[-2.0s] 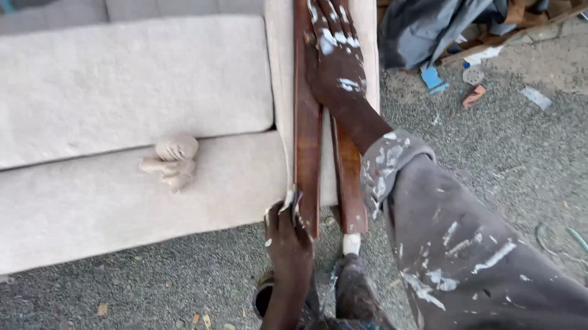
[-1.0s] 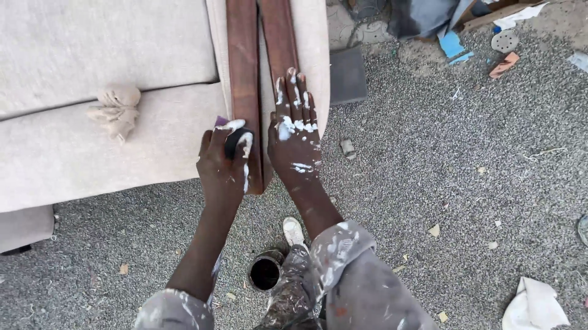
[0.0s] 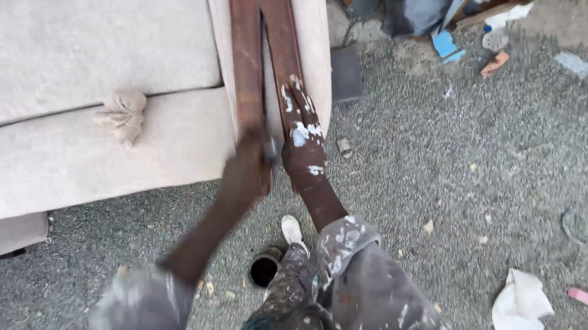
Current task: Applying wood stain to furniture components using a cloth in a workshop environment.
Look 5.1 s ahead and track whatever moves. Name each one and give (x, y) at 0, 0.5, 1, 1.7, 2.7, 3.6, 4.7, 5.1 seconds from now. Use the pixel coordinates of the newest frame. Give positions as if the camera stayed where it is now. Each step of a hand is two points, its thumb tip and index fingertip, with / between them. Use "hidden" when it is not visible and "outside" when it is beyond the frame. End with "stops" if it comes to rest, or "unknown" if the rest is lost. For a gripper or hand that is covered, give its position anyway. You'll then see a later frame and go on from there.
small dark sandpaper square: (268, 147) (272, 179) (237, 235) (254, 183) (227, 202) (290, 201) hidden hidden
left hand: (262, 129)/(277, 158) (280, 195)/(278, 195) (238, 244)/(216, 234) (264, 208)/(257, 193) (234, 216)/(230, 206) (305, 232)/(295, 210) (289, 187)/(298, 182) (304, 201)/(309, 193)
right hand: (284, 140)/(302, 134) (294, 141)/(308, 136) (256, 139)/(245, 121) (241, 180)/(256, 178) (235, 184)/(252, 179) (293, 187)/(300, 178) (328, 187)/(332, 180) (333, 194)/(328, 175)

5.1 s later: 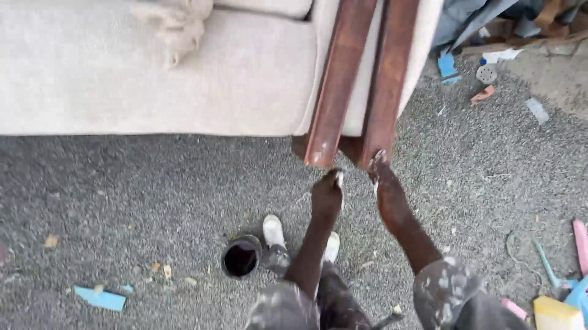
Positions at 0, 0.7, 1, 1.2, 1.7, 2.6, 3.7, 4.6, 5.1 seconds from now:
small dark sandpaper square: hidden (399, 201) (406, 160) (402, 143) (379, 137) hidden hidden hidden hidden
left hand: (333, 182)/(341, 174) (387, 170)/(386, 175) (427, 98)/(426, 80) (449, 88)/(446, 60) (453, 85)/(460, 50) (379, 89)/(372, 59) outside outside outside
right hand: (377, 177)/(372, 157) (397, 217)/(401, 195) (409, 161)/(392, 168) (399, 159)/(401, 157) (379, 155)/(371, 160) (404, 160)/(383, 147) outside outside (386, 102)/(444, 93)

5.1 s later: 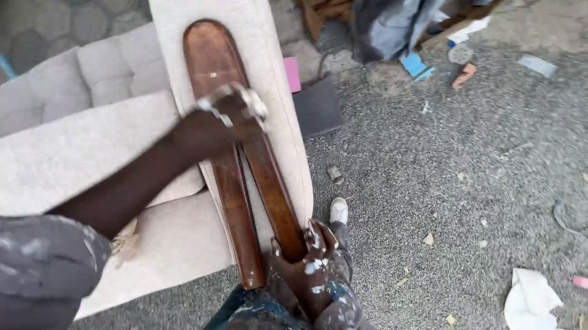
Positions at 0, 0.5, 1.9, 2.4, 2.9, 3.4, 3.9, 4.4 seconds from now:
small dark sandpaper square: hidden hidden hidden (244, 146) (241, 176) (238, 213) (202, 119) (219, 84)
left hand: (247, 138)/(269, 130) (264, 175)/(270, 171) (265, 238)/(278, 236) (254, 192)/(255, 168) (254, 101)/(222, 69) (252, 237)/(253, 224) (187, 129)/(171, 107) (204, 81)/(208, 66)
right hand: (275, 239)/(315, 221) (283, 251)/(326, 223) (284, 261)/(317, 226) (283, 267)/(309, 226) (285, 267)/(312, 221) (319, 204)/(324, 182) (201, 146)/(211, 107) (211, 139)/(221, 105)

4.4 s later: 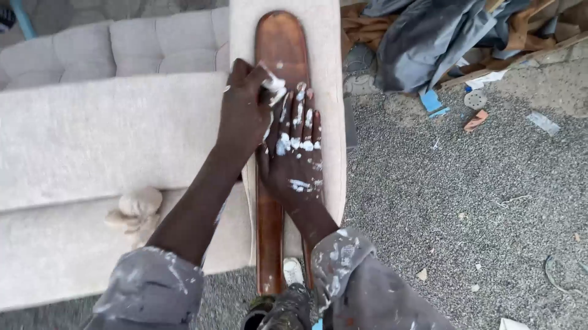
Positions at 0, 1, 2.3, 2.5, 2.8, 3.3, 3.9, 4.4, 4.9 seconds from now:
small dark sandpaper square: (272, 90) (265, 57) (292, 220) (296, 206) (267, 129) (313, 213) (256, 271) hidden hidden
balled beige cloth: (137, 213) (137, 213) (137, 213) (137, 213) (137, 213) (137, 213) (137, 213) (129, 221) outside
left hand: (257, 85)/(266, 71) (237, 90)/(247, 80) (297, 280)/(292, 273) (302, 257)/(309, 244) (279, 194)/(284, 169) (321, 264)/(316, 250) outside/(241, 317) (147, 252)/(115, 242) outside
right hand: (258, 143)/(275, 111) (295, 141)/(301, 113) (311, 300)/(314, 271) (324, 327)/(325, 293) outside/(329, 296) (316, 175)/(325, 166) (286, 172)/(264, 159) (226, 325)/(210, 300) outside

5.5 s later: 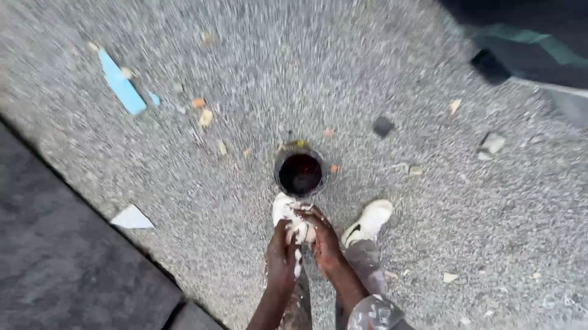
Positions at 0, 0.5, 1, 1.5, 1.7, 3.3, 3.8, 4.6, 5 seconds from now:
balled beige cloth: (300, 225) (305, 181) (311, 174) (302, 172) (299, 162) (469, 231) hidden hidden outside
left hand: (295, 243)/(292, 223) (305, 185)/(300, 177) (303, 167)/(302, 172) (299, 168)/(295, 165) (298, 168)/(296, 162) (451, 219)/(450, 167) unknown
right hand: (304, 217)/(302, 208) (330, 179)/(336, 182) (324, 179)/(326, 181) (324, 184)/(328, 182) (328, 177)/(330, 177) (482, 253)/(470, 231) outside outside outside

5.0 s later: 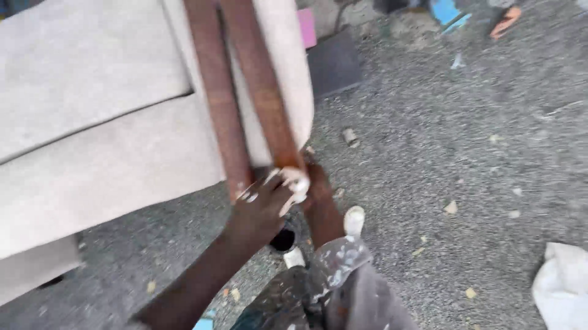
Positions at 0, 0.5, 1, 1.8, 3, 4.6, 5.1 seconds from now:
balled beige cloth: (292, 185) (291, 176) (287, 159) (289, 145) outside (264, 271) hidden
left hand: (276, 192)/(286, 176) (275, 186)/(280, 173) (282, 181)/(291, 163) (286, 170)/(283, 169) outside (260, 276)/(259, 268) (289, 229)/(289, 228)
right hand: (297, 152)/(277, 152) (303, 165)/(297, 157) (300, 166)/(287, 165) (305, 152)/(294, 152) (297, 153)/(287, 159) (327, 275)/(324, 266) (297, 237)/(301, 233)

